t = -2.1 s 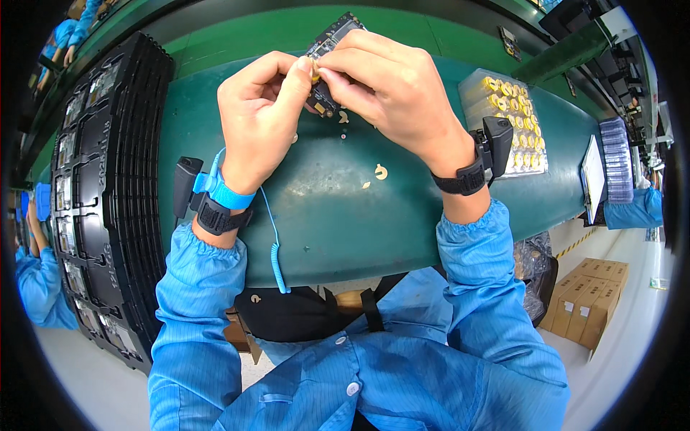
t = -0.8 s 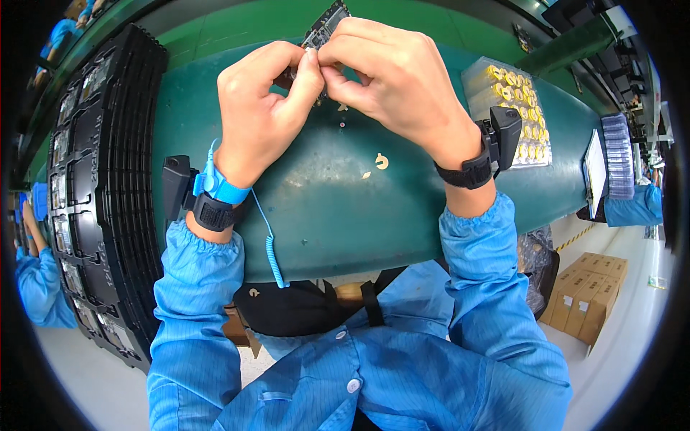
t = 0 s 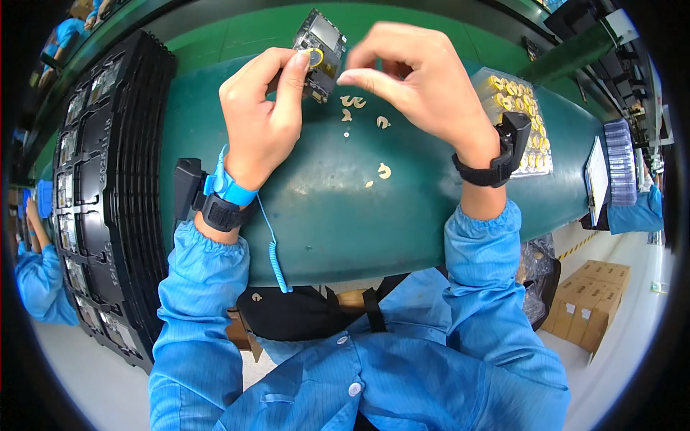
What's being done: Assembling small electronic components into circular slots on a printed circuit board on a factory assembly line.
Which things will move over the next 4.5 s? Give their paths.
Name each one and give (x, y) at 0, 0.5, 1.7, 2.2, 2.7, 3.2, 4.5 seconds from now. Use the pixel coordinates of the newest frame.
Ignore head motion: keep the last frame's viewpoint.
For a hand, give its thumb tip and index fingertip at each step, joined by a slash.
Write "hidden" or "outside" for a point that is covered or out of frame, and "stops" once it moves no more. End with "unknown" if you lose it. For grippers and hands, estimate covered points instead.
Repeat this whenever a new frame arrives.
black circuit board: (320, 54) (345, 87) (337, 62) (346, 45) (352, 44) (355, 44) (336, 27)
left hand: (305, 58)/(301, 65) (305, 54)/(330, 70) (321, 64)/(330, 62) (302, 52)/(320, 36) (305, 53)/(325, 37) (310, 54)/(326, 35) (290, 49)/(302, 19)
right hand: (351, 78)/(364, 69) (341, 59)/(340, 50) (339, 57)/(341, 56) (335, 60)/(340, 62) (334, 64)/(343, 67) (334, 64)/(338, 57) (326, 68)/(321, 53)

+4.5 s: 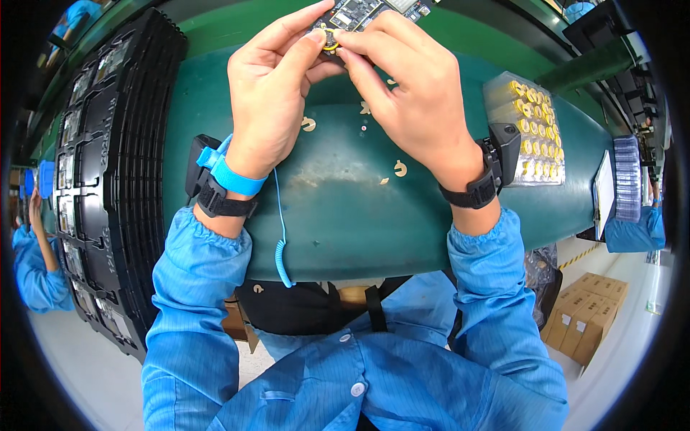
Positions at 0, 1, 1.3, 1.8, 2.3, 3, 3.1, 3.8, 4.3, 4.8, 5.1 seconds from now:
black circuit board: (369, 13) (352, 15) (350, 10) outside (409, 8) (397, 3) stops
yellow-rimmed coin battery: (329, 41) (325, 34) (324, 30) (326, 30) (396, 20) (387, 15) stops
yellow-rimmed coin battery: hidden hidden hidden hidden hidden hidden hidden (357, 52) (354, 57) (361, 65) (364, 67)
left hand: (313, 34)/(326, 4) (314, 36)/(319, 1) (317, 33)/outside (327, 35)/outside (337, 50)/(341, 34) (325, 50)/(337, 46) (327, 59)/(340, 55) (352, 57)/(361, 64) (348, 56)/(355, 61) (356, 70)/(356, 61) (354, 69)/(363, 62)
right hand: (350, 57)/(346, 41) (354, 59)/(345, 35) (358, 44)/(362, 17) (373, 28)/(372, 41) (422, 8)/outside (519, 108)/(520, 101) (518, 111)/(522, 105) (370, 50)/(362, 51) (373, 64)/(366, 65) (372, 80)/(375, 75) (372, 80)/(374, 77)

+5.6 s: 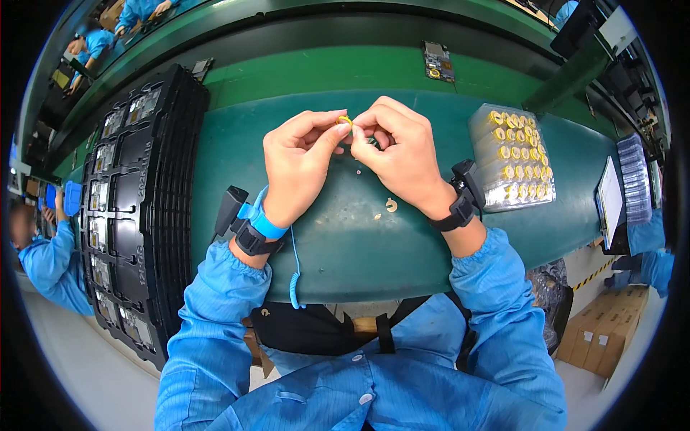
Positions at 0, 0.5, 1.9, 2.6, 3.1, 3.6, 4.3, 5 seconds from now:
black circuit board: (201, 70) (201, 70) (201, 70) (243, 57) (381, 95) (347, 93) (361, 93) (361, 95)
yellow-rimmed coin battery: (345, 122) (347, 120) (351, 127) (345, 106) (435, 51) (386, 75) (349, 122) (348, 125)
left hand: (346, 128)/(347, 114) (339, 120)/(356, 118) (347, 125)/(353, 126) (247, 67)/(229, 64) (376, 127)/(351, 81) (329, 111)/(337, 103) (337, 112)/(345, 95) (338, 113)/(344, 97)
right hand: (355, 134)/(363, 131) (359, 134)/(362, 131) (358, 129)/(358, 130) (351, 134)/(354, 112) (387, 97)/(425, 60) (393, 90)/(401, 82) (360, 123)/(361, 124) (358, 127)/(361, 128)

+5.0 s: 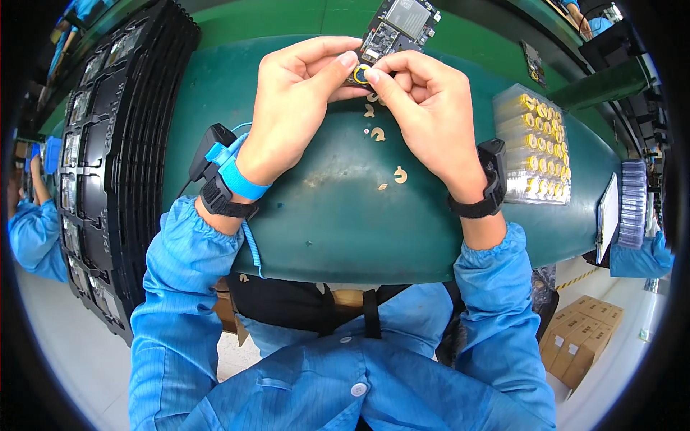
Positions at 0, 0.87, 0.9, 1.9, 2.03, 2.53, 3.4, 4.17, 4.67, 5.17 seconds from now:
black circuit board: (395, 34) (400, 35) (401, 36) (391, 38) (381, 27) (376, 9) (526, 36) stops
yellow-rimmed coin battery: (362, 74) (371, 72) (371, 72) (367, 64) (359, 66) (381, 34) (458, 45) stops
left hand: (354, 57)/(362, 41) (364, 69)/(368, 40) unknown
right hand: (375, 77)/(378, 80) (380, 72)/(382, 75) (381, 72)/(382, 75) (388, 79)/(376, 63) (382, 82)/(369, 60) (389, 19)/(387, 24) unknown

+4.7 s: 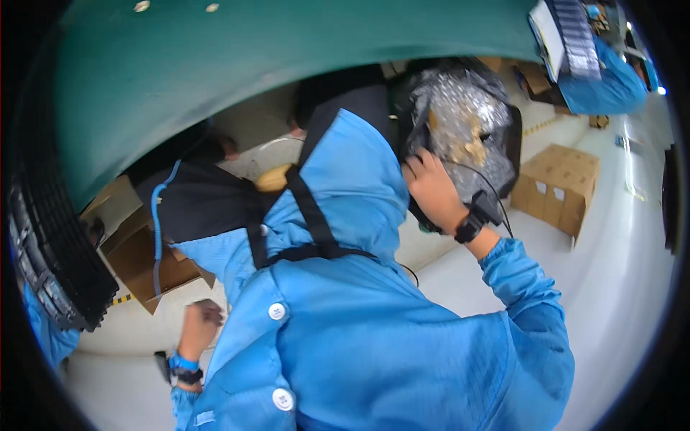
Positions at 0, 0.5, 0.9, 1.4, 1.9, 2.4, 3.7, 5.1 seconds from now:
right hand: (413, 185)/(408, 174) (423, 281)/(420, 278) (429, 286)/(423, 289) (399, 257)/(393, 260) (396, 243)/(391, 246) (404, 246)/(393, 248) (382, 231)/(375, 224) outside

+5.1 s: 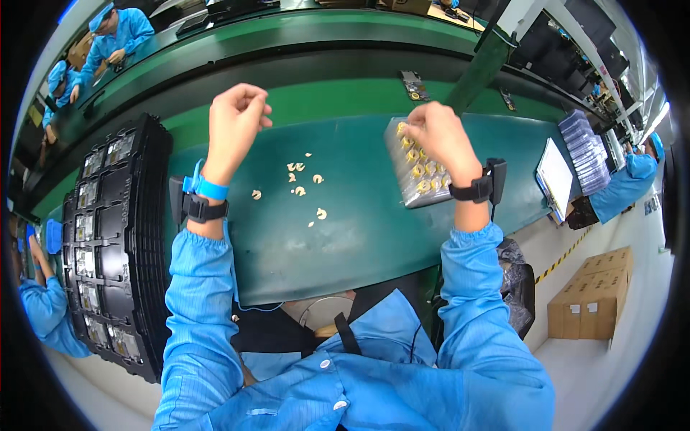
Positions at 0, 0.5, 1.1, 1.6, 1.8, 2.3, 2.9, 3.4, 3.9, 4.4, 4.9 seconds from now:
black circuit board: hidden hidden (163, 126) (163, 126) (163, 126) (163, 126) (163, 126) (170, 121) (215, 89) (279, 128) (269, 123)
yellow-rimmed coin battery: hidden (353, 114) (263, 146) (269, 148) (264, 147) (275, 151) (270, 150) (276, 141) (287, 104) (312, 86) (329, 79)
left hand: (264, 94)/(267, 96) (262, 138)/(268, 136) (259, 145)/(263, 143) (265, 150)/(277, 145) (258, 147)/(270, 145) (266, 154)/(267, 148) (269, 155)/(275, 153) (205, 106)/(195, 101) (213, 90)/(205, 89) (265, 115)/(264, 112) (259, 147)/(271, 140)
right hand: (411, 126)/(418, 122) (359, 114)/(360, 114) (271, 151)/(271, 150) (273, 154)/(274, 154) (277, 154)/(281, 155) (278, 144)/(279, 160) (276, 149)/(275, 154) (284, 143)/(285, 142) (280, 147)/(293, 109) (282, 136)/(314, 92) (310, 109)/(330, 87)

